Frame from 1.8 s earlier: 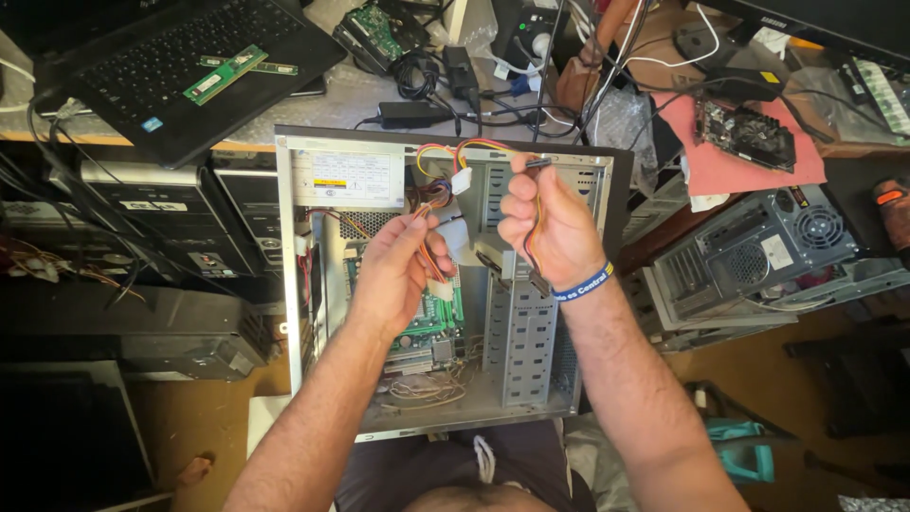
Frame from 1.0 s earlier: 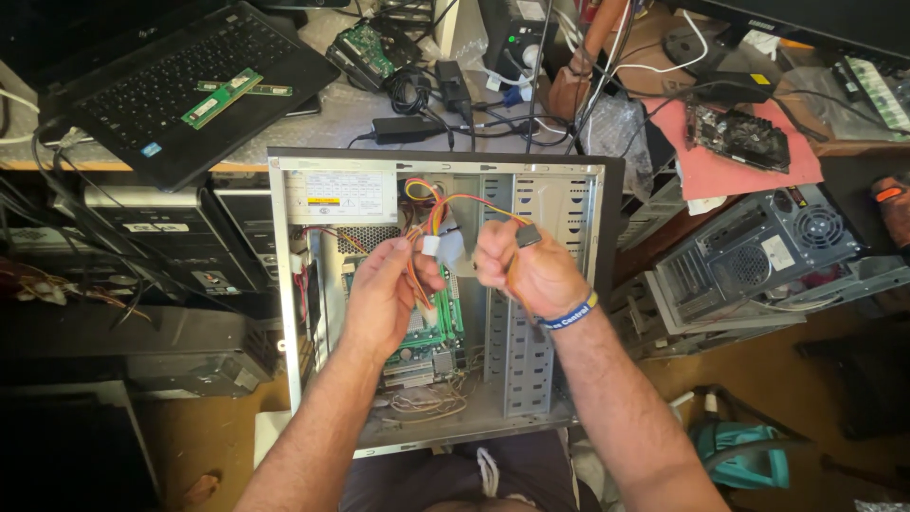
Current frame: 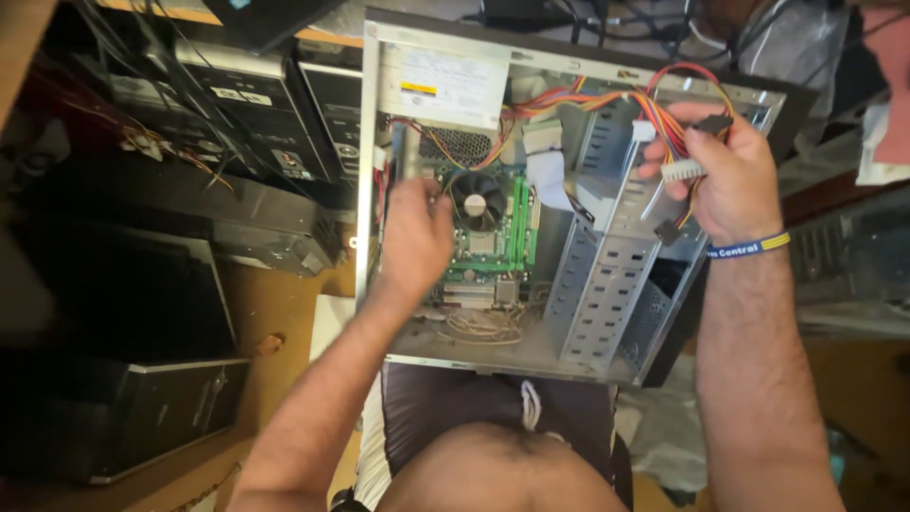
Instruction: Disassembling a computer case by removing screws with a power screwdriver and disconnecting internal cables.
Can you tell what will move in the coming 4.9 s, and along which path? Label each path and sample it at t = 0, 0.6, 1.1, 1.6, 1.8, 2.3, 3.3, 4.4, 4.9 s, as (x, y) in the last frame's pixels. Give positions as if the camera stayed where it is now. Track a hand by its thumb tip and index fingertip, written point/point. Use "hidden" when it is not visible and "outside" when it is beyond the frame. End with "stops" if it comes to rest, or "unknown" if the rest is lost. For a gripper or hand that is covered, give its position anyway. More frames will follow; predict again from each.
yellow and black power cable: (449, 185) (449, 185) (463, 170) (460, 177) (464, 184) (464, 184) (464, 184) (464, 184) (455, 181)
left hand: (445, 200)/(439, 189) (464, 162)/(459, 148) (466, 144)/(472, 151) (462, 170)/(464, 158) (486, 221)/(462, 189) (374, 165)/(391, 138) (378, 234)/(392, 209) (472, 197)/(451, 171) (460, 177)/(460, 189)

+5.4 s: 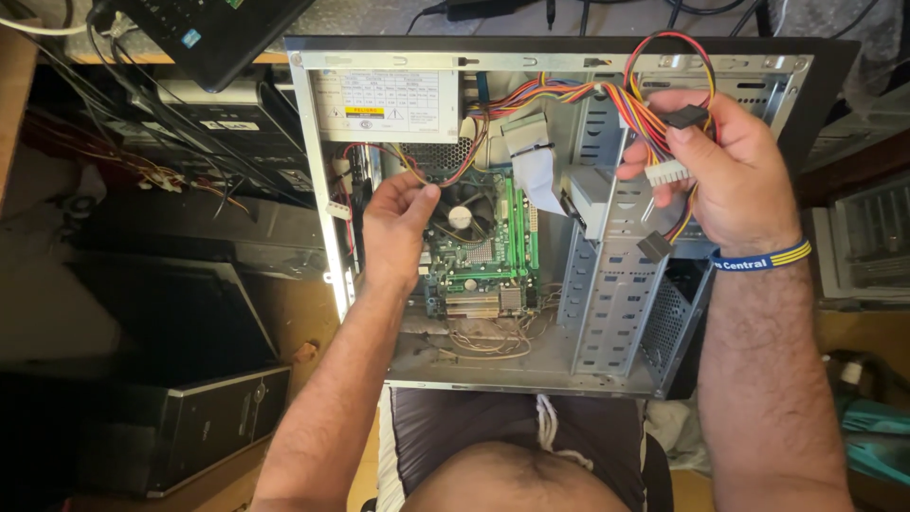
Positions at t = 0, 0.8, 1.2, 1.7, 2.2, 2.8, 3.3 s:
multicolored power cable bundle: (647, 124) (654, 123) (652, 121) (652, 121) (636, 129) (527, 195) (530, 195)
yellow and black power cable: (427, 196) (440, 245) (449, 260) (441, 259) (415, 229) (435, 231) (435, 231)
left hand: (434, 189)/(421, 179) (415, 243)/(426, 224) (387, 236)/(435, 225) (383, 237)/(434, 228) (412, 262)/(404, 228) (488, 330)/(476, 280) (520, 334)/(511, 283)
right hand: (671, 130)/(656, 105) (673, 124)/(662, 103) (671, 124)/(661, 102) (673, 123)/(661, 101) (662, 143)/(643, 117) (523, 274)/(527, 224) (542, 319)/(569, 258)

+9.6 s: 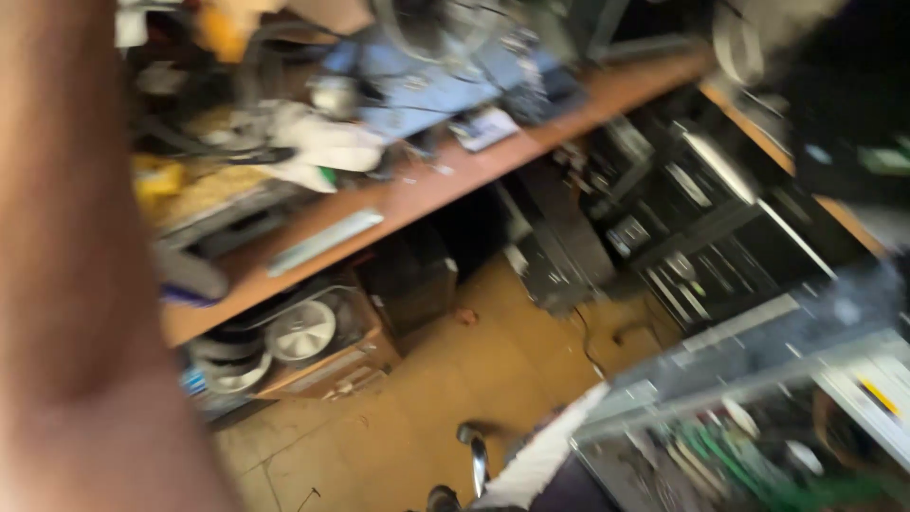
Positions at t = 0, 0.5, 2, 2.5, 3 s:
open black computer case: (768, 427) outside outside (636, 336) (511, 317)

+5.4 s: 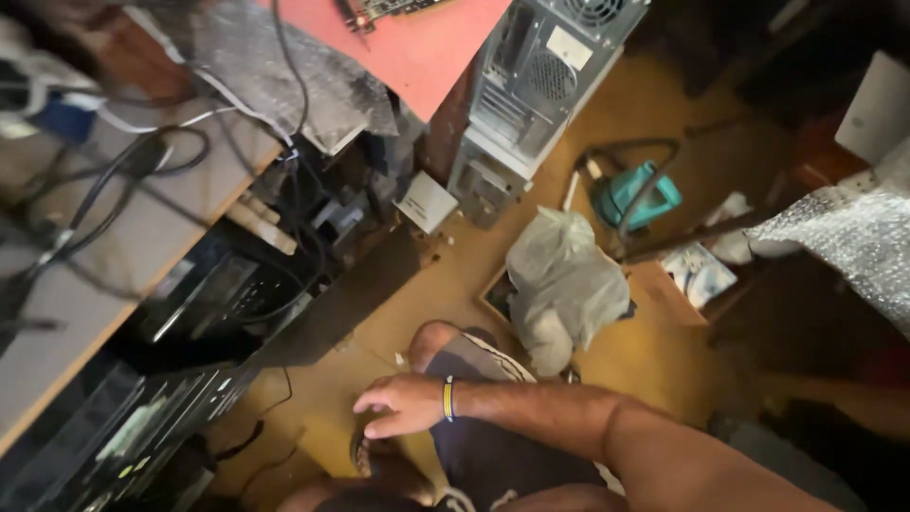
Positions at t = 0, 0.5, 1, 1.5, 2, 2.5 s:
right hand: (370, 437)/(357, 414) (551, 384)/(546, 360) (730, 471)/(763, 422) (786, 501)/(786, 450) outside (787, 445)/(800, 429)

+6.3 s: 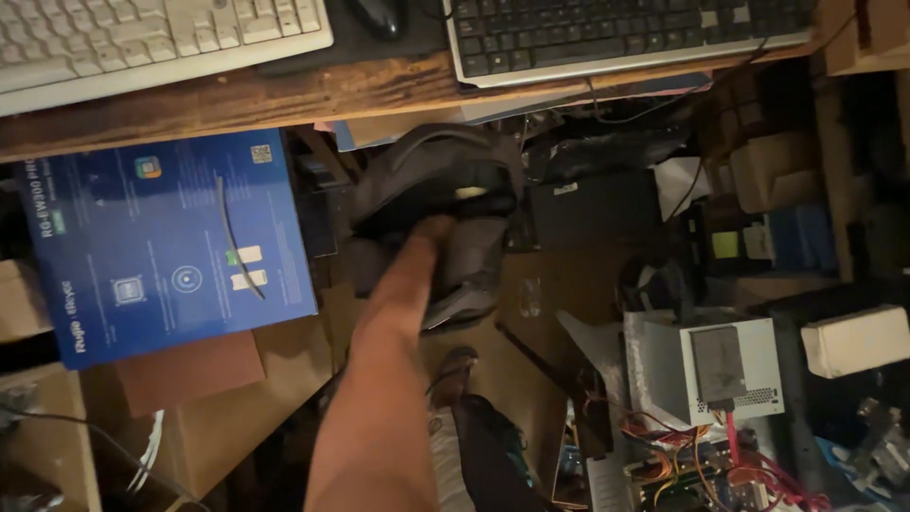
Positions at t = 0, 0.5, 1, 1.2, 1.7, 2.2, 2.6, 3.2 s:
black plastic tool case: (452, 202) (453, 203) (478, 222) (495, 335) outside (428, 429) (320, 401) (159, 298)
left hand: (452, 224)/(455, 229) (442, 218)/(441, 223) (434, 223)/(435, 184) (479, 323)/(488, 301) outside outside/(428, 460) (253, 492)/(233, 415) (100, 382)/(134, 372)

